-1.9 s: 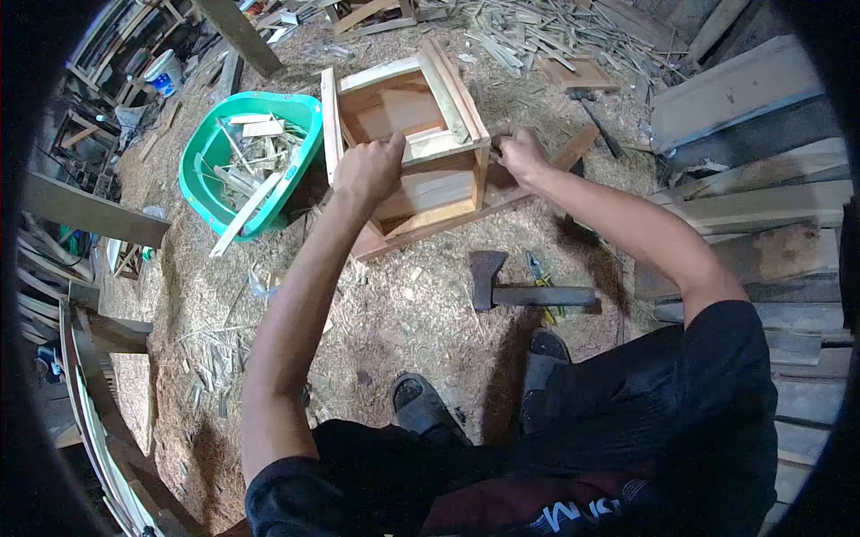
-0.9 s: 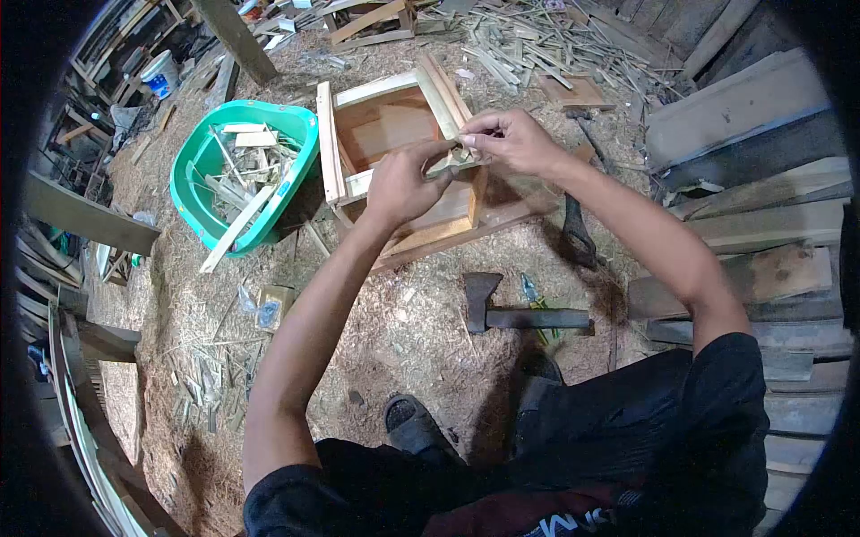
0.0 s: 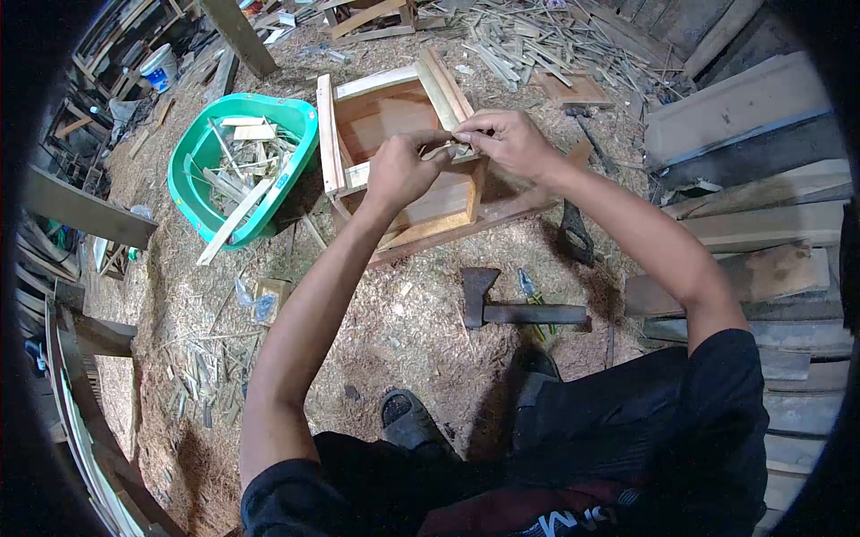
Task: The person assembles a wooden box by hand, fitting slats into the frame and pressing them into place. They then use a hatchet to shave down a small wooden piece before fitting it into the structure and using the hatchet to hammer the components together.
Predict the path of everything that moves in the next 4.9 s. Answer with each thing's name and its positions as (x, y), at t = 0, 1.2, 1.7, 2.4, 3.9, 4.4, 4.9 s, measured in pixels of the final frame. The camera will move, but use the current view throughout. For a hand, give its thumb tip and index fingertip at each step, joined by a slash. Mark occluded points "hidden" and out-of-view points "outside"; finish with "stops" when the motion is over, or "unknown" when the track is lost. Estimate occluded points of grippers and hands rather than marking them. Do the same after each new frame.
hatchet: (499, 306) (499, 306) (488, 301) (550, 230) (523, 130) stops
left hand: (450, 151)/(450, 137) (492, 238)/(482, 228) (479, 270)/(479, 265) (451, 120)/(448, 116) (459, 140)/(454, 140) stops
right hand: (465, 137)/(457, 129) (496, 233)/(493, 230) (497, 318)/(495, 305) (514, 257)/(530, 227) (490, 129)/(500, 124) stops

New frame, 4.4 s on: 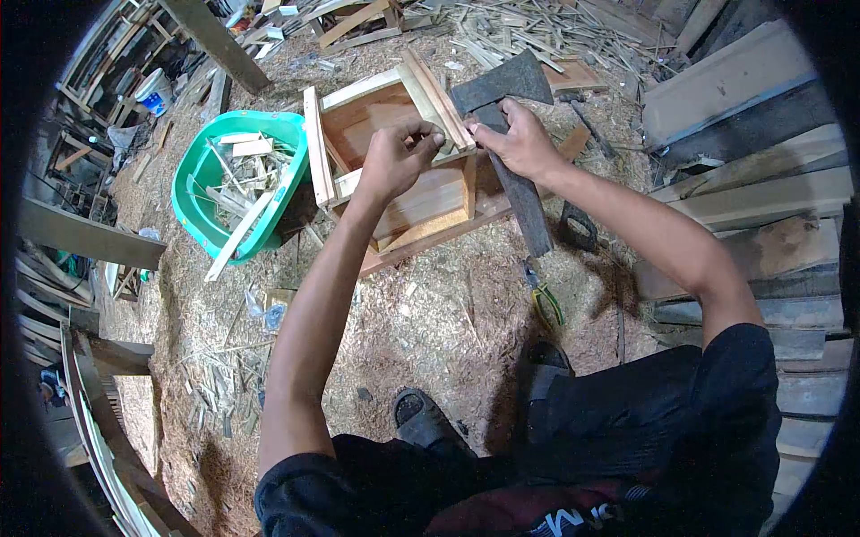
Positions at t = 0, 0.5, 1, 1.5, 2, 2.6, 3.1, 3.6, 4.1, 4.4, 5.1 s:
hatchet: (504, 124) (504, 118) (469, 90) (469, 76) (460, 100) (470, 76) (463, 102) (470, 88) (487, 96) (464, 94) (465, 90)
right hand: (477, 128)/(483, 117) (472, 124)/(483, 117) (469, 133)/(477, 111) (476, 114)/(480, 97) (479, 134)/(481, 110) (477, 114)/(486, 100) (481, 139)/(489, 123) (480, 127)/(490, 114) (479, 127)/(488, 103) (475, 132)/(483, 111) (477, 136)/(489, 125)

